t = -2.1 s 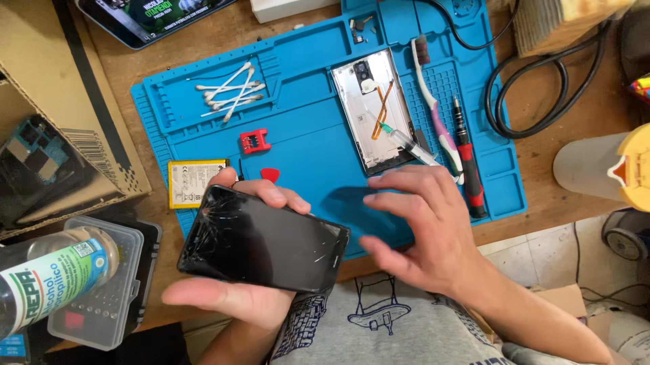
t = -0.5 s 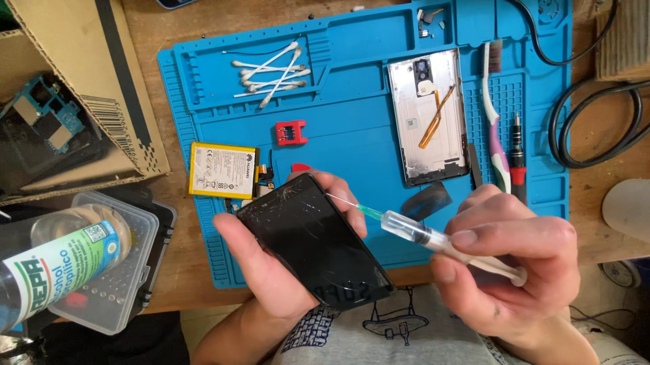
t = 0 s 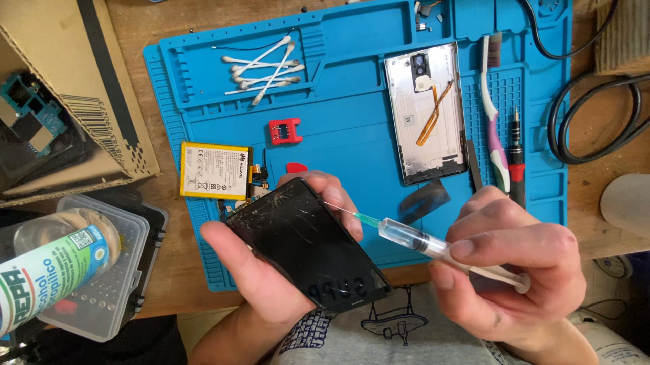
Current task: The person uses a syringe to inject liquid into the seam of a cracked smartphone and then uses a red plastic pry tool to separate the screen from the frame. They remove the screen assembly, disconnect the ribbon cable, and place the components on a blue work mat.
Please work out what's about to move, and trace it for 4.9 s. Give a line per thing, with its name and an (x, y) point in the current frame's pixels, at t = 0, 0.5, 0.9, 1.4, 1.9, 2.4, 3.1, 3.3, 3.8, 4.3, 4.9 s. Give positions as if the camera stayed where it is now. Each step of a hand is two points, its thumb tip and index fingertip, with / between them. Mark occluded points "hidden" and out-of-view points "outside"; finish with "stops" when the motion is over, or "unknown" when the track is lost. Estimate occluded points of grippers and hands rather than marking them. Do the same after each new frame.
cracked black smartphone: (307, 244) (306, 244) (303, 243) (299, 243) (289, 244) (281, 237) (274, 233) (276, 232) (276, 229) (278, 227) (279, 217)
clear syringe with green needle hub: (435, 248) (435, 253) (436, 260) (441, 273) (450, 290) (459, 298) (471, 304) (473, 304) (476, 301) (479, 297) (476, 288)
left hand: (205, 236)/(300, 184) (204, 235)/(323, 191) (201, 236)/(314, 186) (193, 242)/(308, 187) (180, 249)/(290, 185) (173, 244)/(276, 176) (168, 244)/(261, 173) (169, 245)/(263, 172) (172, 242)/(267, 169) (173, 240)/(267, 167) (174, 227)/(257, 142)
right hand: (439, 262)/(471, 248) (436, 267)/(465, 254) (435, 276)/(464, 266) (438, 288)/(466, 278) (453, 313)/(469, 299) (456, 314)/(476, 305) (469, 318)/(486, 314) (470, 318)/(487, 313) (472, 315)/(490, 310) (474, 310)/(493, 304) (478, 314)/(501, 295)

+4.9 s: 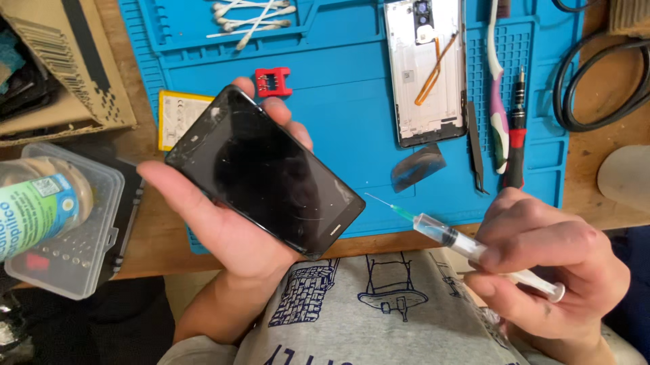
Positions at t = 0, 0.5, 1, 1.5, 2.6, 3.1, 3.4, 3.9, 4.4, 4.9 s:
cracked black smartphone: (264, 171) (314, 190) (343, 228) (333, 233) (341, 220) (330, 216) (325, 215) (321, 212) (354, 224) (358, 206)
clear syringe with green needle hub: (469, 247) (482, 263) (468, 299) (460, 311) (515, 281) (546, 270) (566, 264) (581, 259) (508, 247) (465, 208)
left hand: (146, 174)/(241, 86) (226, 277)/(261, 105) (269, 351)/(229, 171) (274, 358)/(217, 185) (265, 341)/(222, 167) (241, 340)/(215, 161) (237, 336)/(212, 157) (233, 331)/(210, 155) (237, 235)/(308, 124) (253, 187)/(323, 112)
right hand: (468, 277)/(494, 258) (510, 292)/(538, 265) (496, 328)/(527, 299) (483, 344)/(516, 312) (540, 304)/(570, 285) (574, 291)/(600, 274) (592, 284)/(621, 269) (610, 280)/(635, 264) (551, 292)/(573, 256) (508, 217)/(484, 208)

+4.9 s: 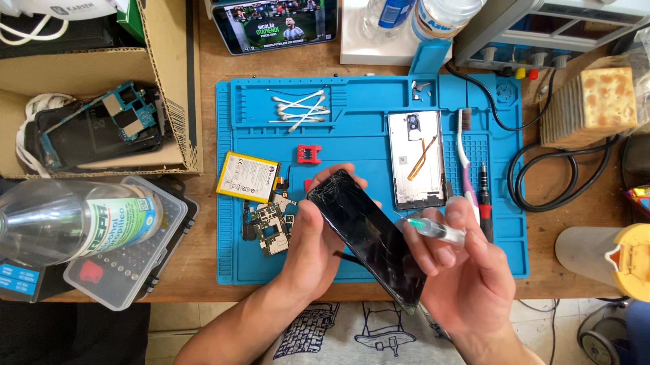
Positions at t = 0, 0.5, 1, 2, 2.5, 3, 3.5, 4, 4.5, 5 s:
cracked black smartphone: (371, 235) (377, 232) (375, 242) (392, 244) (389, 246) (385, 253) (382, 252) (383, 251) (382, 250) (334, 214)
clear syringe with green needle hub: (444, 232) (451, 230) (483, 229) (481, 260) (475, 254) (467, 254) (460, 247) (461, 246) (464, 262) (444, 218)
left hand: (304, 208)/(349, 171) (362, 258)/(365, 162) (362, 263)/(375, 173) (397, 270)/(386, 183) (394, 270)/(386, 183) (389, 277)/(384, 184) (386, 276)/(383, 183) (386, 275)/(381, 182) (385, 273)/(378, 182) (343, 245)/(305, 158)
right hand: (470, 236)/(457, 234) (478, 236)/(470, 232) (519, 249)/(514, 238) (491, 290)/(512, 281) (481, 281)/(504, 270) (476, 275)/(499, 265) (469, 267)/(490, 260) (468, 269)/(491, 262) (468, 285)/(488, 275) (439, 240)/(442, 233)

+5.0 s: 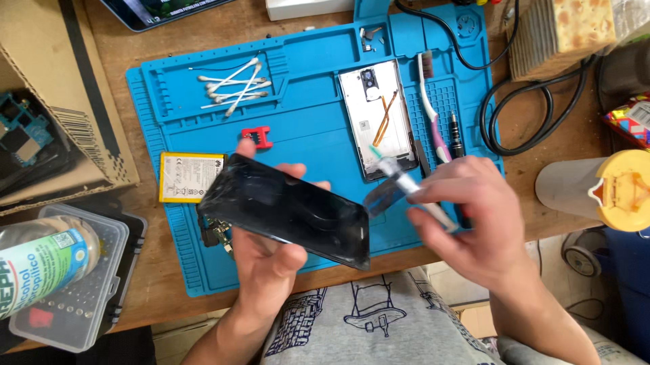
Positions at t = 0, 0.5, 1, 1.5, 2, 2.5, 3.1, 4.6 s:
cracked black smartphone: (285, 211) (284, 240) (304, 239) (328, 235) (313, 236) stops
clear syringe with green needle hub: (411, 189) (378, 175) stops
left hand: (294, 251)/(245, 148) (304, 295)/(212, 200) (328, 322)/(215, 237) (186, 237)/(281, 175) (233, 209)/(299, 160) (223, 239)/(289, 159) (227, 237)/(293, 165) (235, 217)/(263, 166)
right hand: (411, 211)/(413, 203) (376, 270)/(353, 247) (408, 222)/(376, 238) (412, 198)/(400, 228) (385, 207)/(400, 203) (380, 214)/(383, 190) (386, 219)/(400, 203) (394, 201)/(401, 170)

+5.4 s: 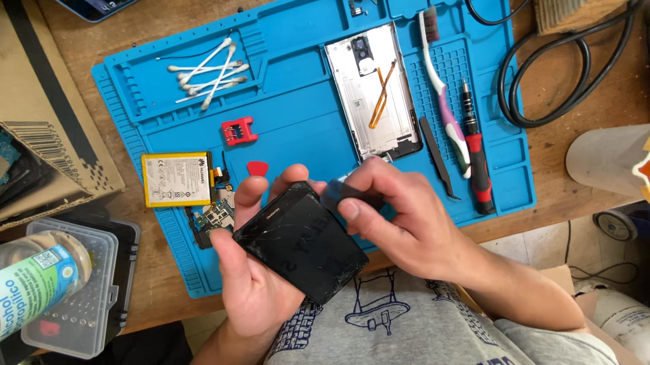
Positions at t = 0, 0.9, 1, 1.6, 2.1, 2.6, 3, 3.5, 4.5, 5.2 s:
cracked black smartphone: (301, 242) (302, 238) (304, 237) (305, 239) (305, 236) (301, 236) (297, 238) (293, 240) (290, 238) (275, 250)
thin dark translucent pry card: (348, 197) (350, 202) (348, 200) (328, 195) (356, 195) (359, 203) (355, 214) (353, 221) (346, 215) (335, 217)
left hand: (216, 235)/(262, 185) (221, 234)/(266, 185) (230, 236)/(272, 188) (239, 251)/(285, 199) (222, 244)/(266, 191) (213, 220)/(264, 193) (199, 231)/(261, 198) (207, 251)/(265, 216) (192, 221)/(251, 191) (178, 224)/(239, 199)
right hand: (345, 206)/(350, 209) (335, 208)/(346, 202) (335, 202)/(343, 201) (333, 201)/(354, 208) (351, 200)/(366, 202) (348, 207)/(359, 208) (342, 217)/(355, 217) (341, 216)/(353, 219) (345, 221)/(357, 220) (325, 232)/(348, 227)

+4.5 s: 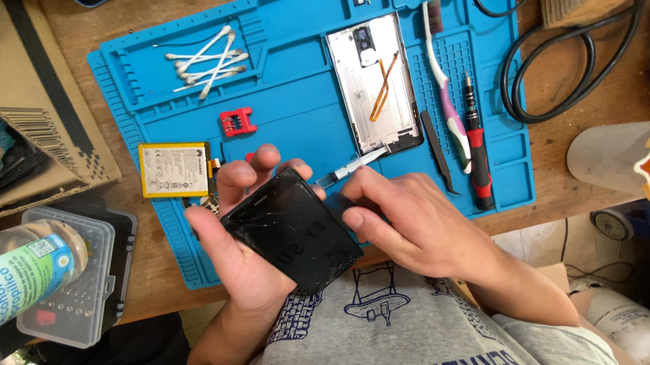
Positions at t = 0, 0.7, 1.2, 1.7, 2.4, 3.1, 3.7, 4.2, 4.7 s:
cracked black smartphone: (291, 231) (276, 244) (280, 248) (281, 248) (279, 244) (281, 244) (293, 257) (300, 254) (305, 262)
thin dark translucent pry card: (347, 209) (336, 211) (357, 209) (341, 216) (355, 239) (360, 239) (340, 201) (342, 196) (338, 205)
left hand: (192, 213)/(252, 183) (179, 216)/(240, 191) (190, 209)/(255, 193) (190, 200)/(248, 186) (185, 190)/(236, 175) (189, 185)/(243, 172) (211, 200)/(282, 197) (214, 208)/(298, 212) (215, 207)/(286, 224)
right hand: (347, 215)/(359, 215) (327, 226)/(349, 221) (338, 214)/(353, 224) (331, 224)/(353, 233) (343, 254)/(364, 255) (344, 251)/(363, 256) (342, 207)/(362, 218) (348, 205)/(365, 217) (347, 215)/(363, 228)

